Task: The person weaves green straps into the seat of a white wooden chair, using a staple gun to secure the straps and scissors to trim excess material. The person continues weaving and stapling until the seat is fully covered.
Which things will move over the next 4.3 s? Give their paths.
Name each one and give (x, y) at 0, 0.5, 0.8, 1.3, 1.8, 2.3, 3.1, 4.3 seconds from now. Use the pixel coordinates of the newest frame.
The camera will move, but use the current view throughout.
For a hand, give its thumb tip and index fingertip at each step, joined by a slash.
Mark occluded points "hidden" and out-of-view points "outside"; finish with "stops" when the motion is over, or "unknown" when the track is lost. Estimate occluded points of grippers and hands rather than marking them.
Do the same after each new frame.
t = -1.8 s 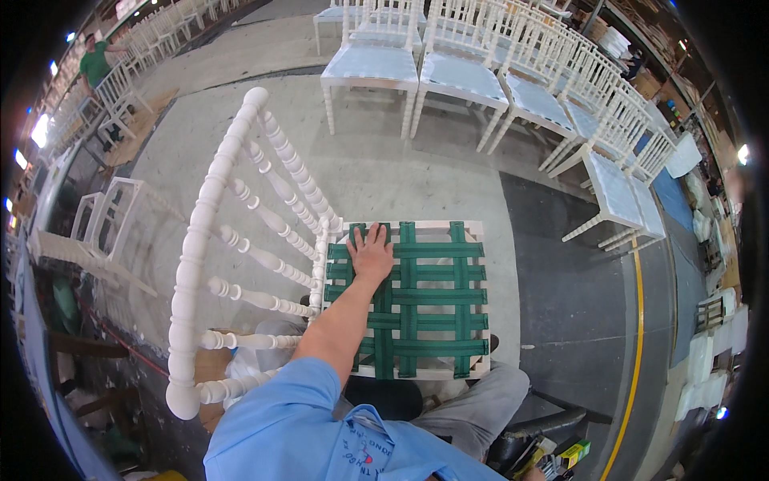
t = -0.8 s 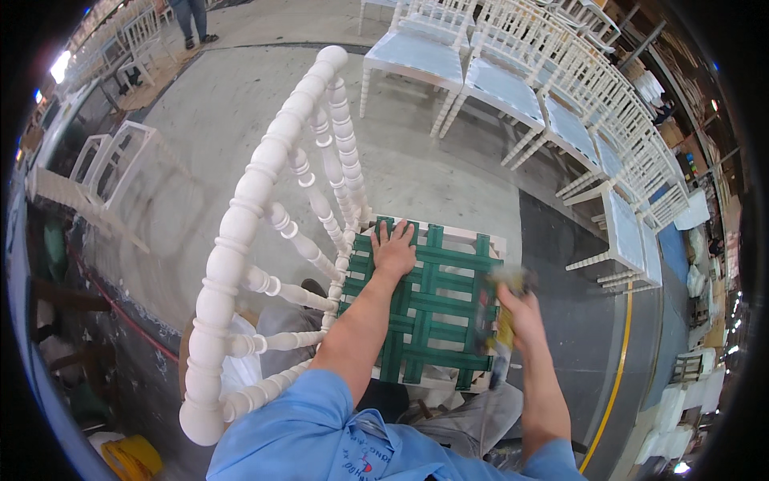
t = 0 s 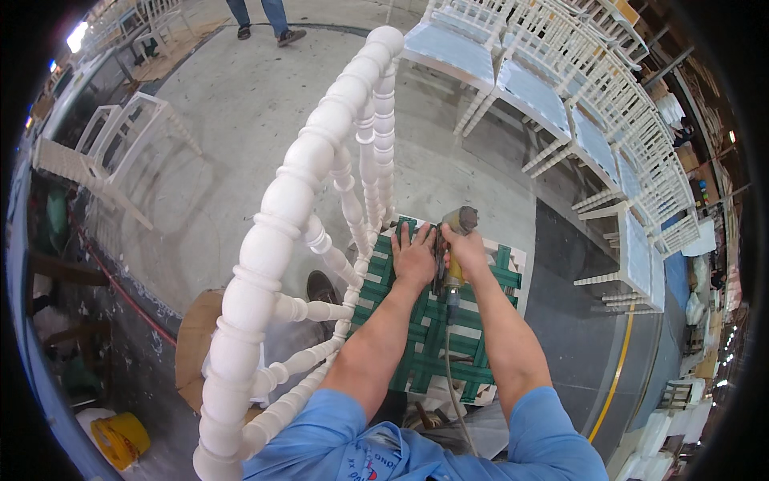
yellow pneumatic staple gun: (454, 250) (447, 249) (443, 247) (448, 253) (475, 286) (535, 460) (505, 480) outside
long green webbing strap: (415, 337) (412, 345) (413, 346) (412, 351) (409, 346) (402, 347) (392, 346) (394, 355)
left hand: (432, 252)/(433, 230) (417, 288)/(418, 265) (418, 290)/(419, 266) (419, 284)/(420, 262) (416, 285)/(416, 264) (416, 363)/(417, 365) (402, 350)/(399, 351) (383, 399)/(381, 398)
right hand: (443, 224)/(444, 234) (436, 221)/(439, 231) (432, 220)/(436, 230) (438, 226)/(442, 235) (459, 259)/(463, 263) (542, 443)/(538, 441) (511, 474)/outside (387, 365)/(386, 370)

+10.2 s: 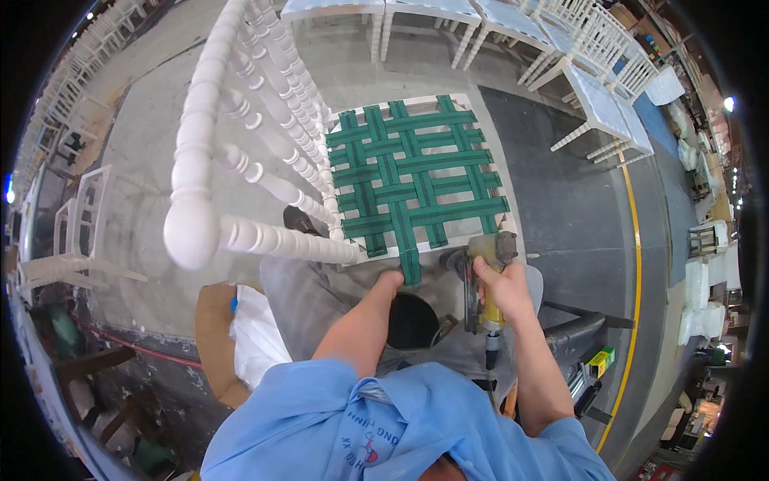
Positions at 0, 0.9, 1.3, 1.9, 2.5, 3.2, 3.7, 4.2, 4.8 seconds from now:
yellow pneumatic staple gun: (487, 283) (444, 260) (438, 263) (472, 266) (574, 365) (567, 367) stops
red-handled scissors: hidden hidden hidden hidden (550, 416) (550, 415) (584, 336) (450, 251) (456, 248)
long green webbing strap: (410, 265) (403, 247) (399, 248) (398, 245) (389, 268) (391, 269) (393, 263) (391, 263) (398, 260)
left hand: (413, 269)/(413, 273) (401, 215)/(411, 227) (397, 214)/(410, 225) (397, 214)/(409, 222) (393, 242)/(385, 232) (391, 247)/(380, 233) (399, 233)/(403, 238) (394, 235)/(400, 240) (399, 243)/(403, 244)
right hand: (473, 257)/(474, 263) (423, 245)/(426, 248) (417, 250)/(424, 251) (464, 249)/(466, 254) (583, 346)/(573, 350) (530, 418)/(535, 424) (561, 347)/(578, 328) (446, 263)/(443, 239) (451, 260)/(454, 237)

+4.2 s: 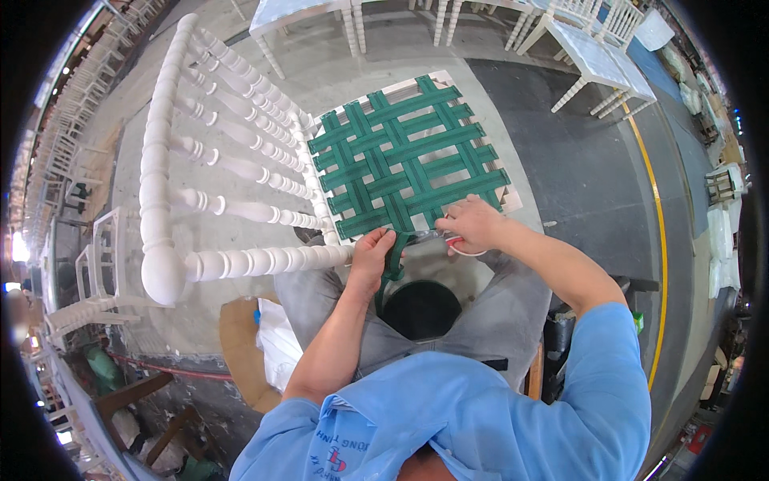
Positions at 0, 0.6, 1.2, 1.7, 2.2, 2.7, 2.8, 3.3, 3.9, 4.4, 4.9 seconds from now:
red-handled scissors: (447, 239) (453, 235) (597, 406) (588, 393) (584, 392) hidden hidden hidden hidden hidden hidden
long green webbing strap: (393, 259) (399, 254) (429, 264) (423, 278) (424, 279) (451, 248) (452, 244) (450, 244) (447, 189) (440, 169) (442, 169)
left hand: (392, 231)/(399, 234) (398, 238)/(403, 238) (426, 257)/(421, 249) (414, 276)/(408, 269) (419, 279)/(420, 280) (440, 221)/(447, 220) (440, 218)/(447, 218) (450, 221)/(459, 221) (425, 168)/(436, 170) (411, 150)/(427, 145) (429, 172)/(431, 168)
right hand: (450, 250)/(444, 227) (454, 246)/(454, 223) (582, 392)/(594, 399) (576, 391)/(586, 390) (606, 334)/(615, 330) (494, 215)/(489, 205) (469, 201)/(466, 197) (442, 204)/(445, 207) (448, 161)/(447, 158) (446, 154)/(449, 155) (447, 140)/(448, 145)

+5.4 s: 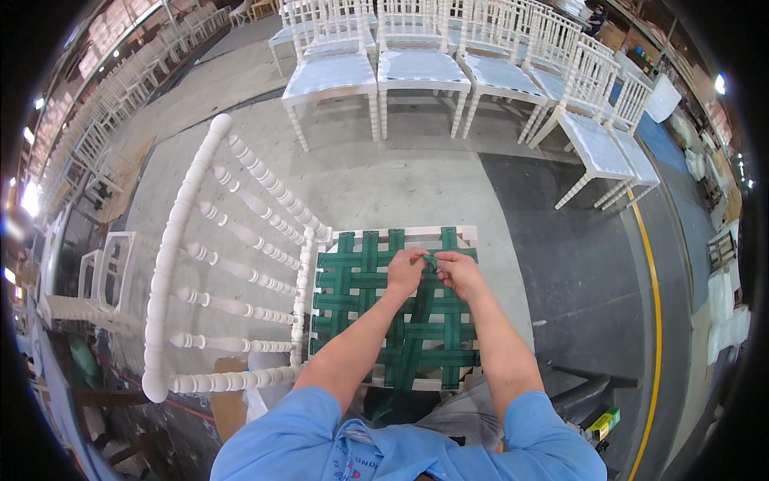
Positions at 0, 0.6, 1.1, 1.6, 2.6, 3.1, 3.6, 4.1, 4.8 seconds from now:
yellow pneumatic staple gun: hidden hidden hidden hidden hidden (563, 439) (569, 430) (473, 263) (433, 238)
long green webbing strap: (429, 271) (426, 266) (426, 281) (429, 273) (424, 297) (423, 306) stops
left hand: (424, 256)/(424, 247) (421, 247)/(423, 255) (425, 379)/(423, 383) (423, 254)/(419, 247) (430, 257)/(422, 235) stops
right hand: (437, 260)/(434, 253) (432, 254)/(432, 246) (434, 252)/(433, 248) (432, 251)/(432, 248) (471, 240)/(471, 234) (556, 444)/(564, 445) (558, 435)/(574, 421) (477, 243)/(477, 246) (429, 223)/(435, 231)

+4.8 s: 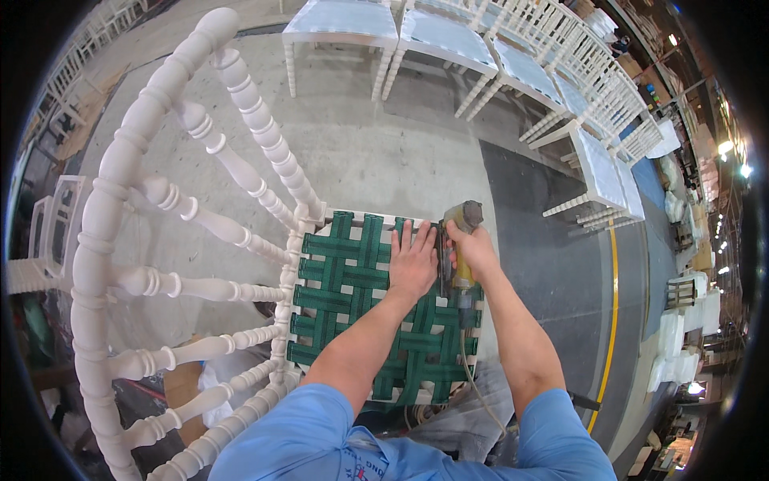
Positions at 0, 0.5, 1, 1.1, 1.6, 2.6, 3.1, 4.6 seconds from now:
yellow pneumatic staple gun: (460, 247) (454, 247) (457, 251) (457, 252) (469, 256) (505, 401) (502, 410) (463, 379)
long green webbing strap: (423, 315) (423, 315) (424, 315) (424, 316) (423, 315) (417, 339) stops
left hand: (435, 250)/(433, 225) (429, 249)/(426, 233) (429, 249)/(425, 236) (428, 249)/(424, 236) (426, 248)/(423, 238) (496, 451)/(508, 413) (493, 418)/(500, 409) (477, 410)/(479, 380)
right hand: (446, 221)/(450, 231) (440, 223)/(442, 231) (443, 227)/(446, 235) (444, 227)/(446, 236) (458, 228)/(460, 235) (537, 358)/(506, 371) (523, 389)/(505, 389) (475, 385)/(476, 376)

